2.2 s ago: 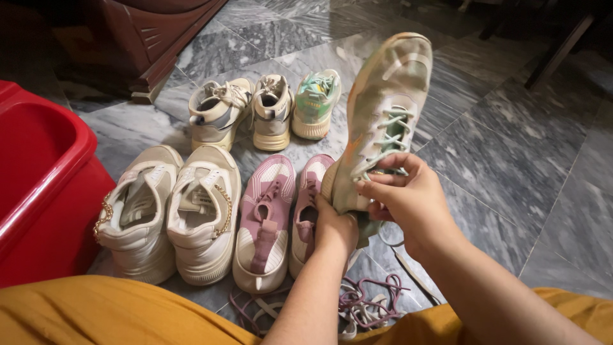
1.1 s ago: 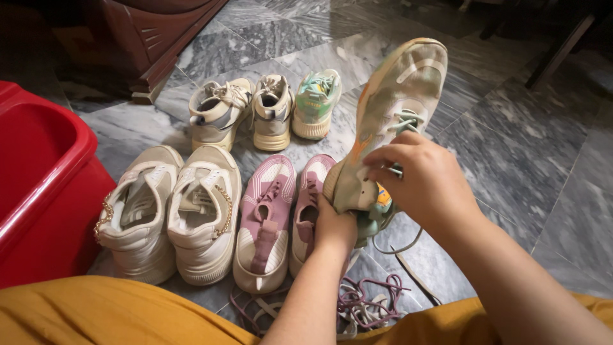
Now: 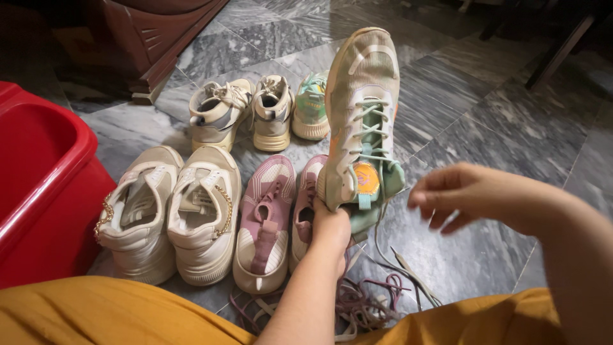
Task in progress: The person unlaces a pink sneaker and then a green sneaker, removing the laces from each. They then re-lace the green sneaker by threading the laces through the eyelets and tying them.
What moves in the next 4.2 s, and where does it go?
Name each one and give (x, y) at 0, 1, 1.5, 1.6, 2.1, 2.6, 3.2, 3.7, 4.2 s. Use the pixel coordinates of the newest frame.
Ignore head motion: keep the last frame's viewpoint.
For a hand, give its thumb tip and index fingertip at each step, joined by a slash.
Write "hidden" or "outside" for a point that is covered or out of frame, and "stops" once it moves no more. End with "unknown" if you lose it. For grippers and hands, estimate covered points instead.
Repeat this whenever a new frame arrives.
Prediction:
right hand: (416, 200)/(416, 212) (401, 221)/(389, 230) (400, 168)/(396, 165) (399, 169)/(396, 164) (408, 151)/(401, 154) (405, 169)/(394, 165) (398, 161)/(398, 162) (395, 174)/(386, 176) (412, 175)/(405, 161)

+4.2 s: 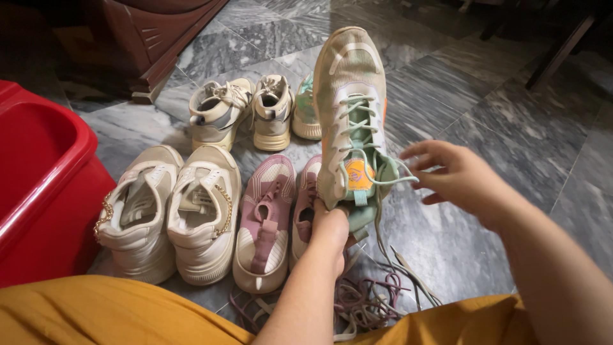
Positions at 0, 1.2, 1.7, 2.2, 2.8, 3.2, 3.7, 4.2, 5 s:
green and beige sneaker: (352, 132) (351, 132) (343, 132) (320, 132) (326, 127) (356, 111) (341, 119) (324, 128) (325, 135)
mint green shoelace: (372, 156) (380, 144) (374, 133) (357, 124) (346, 139) (372, 125) (358, 126) (340, 129) (349, 148)
left hand: (349, 206)/(331, 190) (349, 205)/(334, 190) (346, 204)/(332, 187) (339, 201)/(329, 201) (342, 202)/(333, 192) (354, 193)/(314, 171) (362, 176)/(331, 96) (335, 128)/(283, 121) (321, 161)/(298, 151)
right hand: (412, 174)/(405, 160) (399, 168)/(387, 155) (386, 157)/(382, 154) (392, 135)/(385, 133) (368, 158)/(361, 140) (395, 154)/(391, 123) (382, 162)/(374, 128) (367, 169)/(356, 134) (382, 150)/(373, 156)

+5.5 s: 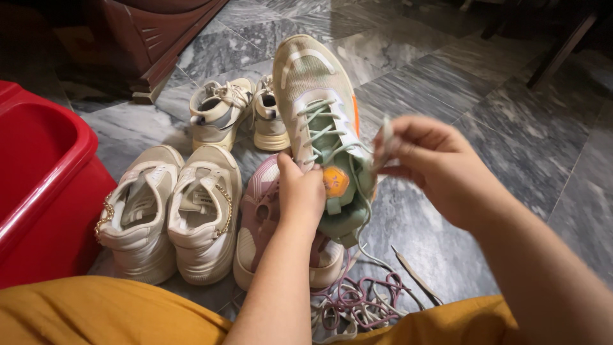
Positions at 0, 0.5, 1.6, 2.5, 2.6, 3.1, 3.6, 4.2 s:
green and beige sneaker: (323, 137) (319, 139) (321, 137) (328, 137) (332, 136) (341, 137) stops
mint green shoelace: (345, 148) (350, 150) (341, 154) (335, 149) (348, 150) (352, 142) (357, 145) (358, 143)
left hand: (315, 165)/(298, 155) (315, 165)/(299, 152) (317, 164)/(298, 149) (324, 164)/(301, 154) (328, 165)/(302, 150) (336, 166)/(312, 145) stops
right hand: (389, 145)/(383, 147) (371, 167)/(361, 151) (398, 245)/(389, 250) (372, 151)/(371, 136) (365, 161)/(364, 144) (372, 159)/(378, 142) (381, 146)/(382, 136) (374, 163)/(380, 147)

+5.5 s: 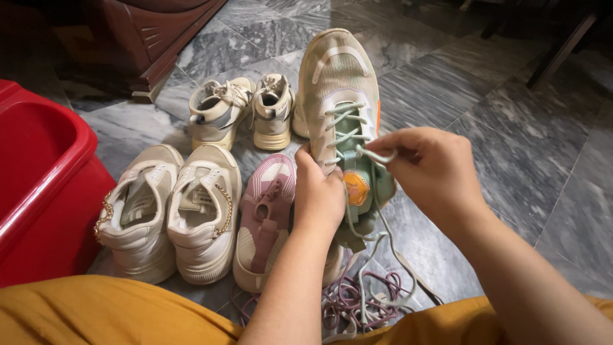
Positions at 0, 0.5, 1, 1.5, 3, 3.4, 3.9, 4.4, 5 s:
mint green shoelace: (362, 152) (347, 162) (357, 158) (361, 158) (354, 163) (364, 166) stops
right hand: (386, 158)/(373, 141) (391, 151)/(383, 120) (390, 139)/(392, 135) (400, 163)/(390, 149) (374, 164)/(373, 152) (402, 121)/(399, 121) (387, 161)/(385, 145) (394, 142)/(389, 147) (385, 180)/(375, 174)

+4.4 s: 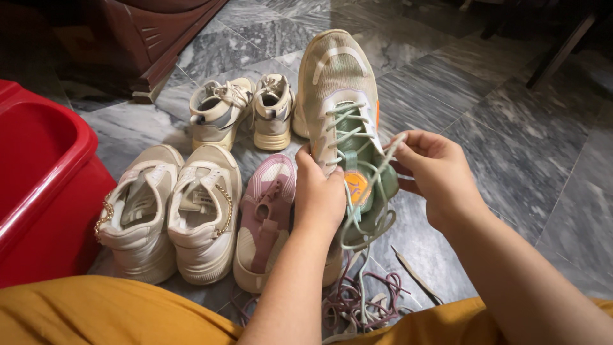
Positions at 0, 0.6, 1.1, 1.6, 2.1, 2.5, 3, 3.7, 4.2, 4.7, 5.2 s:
green and beige sneaker: (344, 137) (344, 138) (346, 137) (347, 134) (357, 134) (355, 134) (353, 135) (346, 136) (340, 137) (345, 137) (339, 137)
mint green shoelace: (367, 168) (364, 167) (360, 163) (351, 137) (360, 144) (357, 149) (360, 154) (337, 145) (336, 171) (347, 174) (344, 172)
left hand: (337, 169)/(311, 143) (338, 168)/(312, 143) (337, 175)/(313, 143) (339, 176)/(315, 141) (347, 181)/(324, 145) (349, 176)/(322, 143) (346, 178)/(322, 146) (354, 164)/(316, 137) (345, 169)/(310, 142) (352, 172)/(315, 143) (341, 174)/(311, 143)
right hand: (394, 142)/(389, 147) (385, 180)/(375, 174) (387, 180)/(382, 158) (355, 175)/(352, 150) (364, 147)/(360, 144) (358, 168)/(361, 151) (377, 172)/(354, 158) (351, 198)/(326, 119) (371, 190)/(336, 184) (359, 196)/(362, 183) (357, 200)/(357, 188)

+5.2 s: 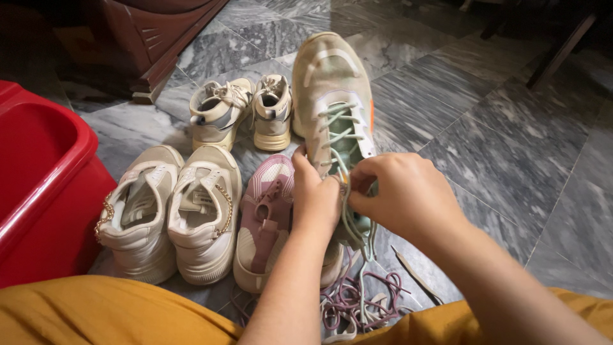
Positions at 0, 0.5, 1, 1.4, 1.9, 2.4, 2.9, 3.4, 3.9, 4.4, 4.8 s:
green and beige sneaker: (337, 137) (333, 138) (337, 138) (335, 138) (335, 138) (335, 138) (336, 138) (337, 138) (340, 137) (347, 136) (350, 137)
mint green shoelace: (342, 172) (340, 182) (340, 171) (339, 175) (343, 190) (341, 181) (355, 173) (387, 123) (343, 139) (349, 137) (355, 144)
right hand: (354, 200)/(355, 188) (369, 262)/(363, 256) (349, 191)/(346, 186) (340, 202)/(346, 199) (367, 288)/(378, 281) (337, 196)/(342, 186) (360, 204)/(355, 200) (460, 103)/(443, 110) (352, 168)/(343, 153) (347, 167)/(353, 157) (365, 145)/(361, 144)

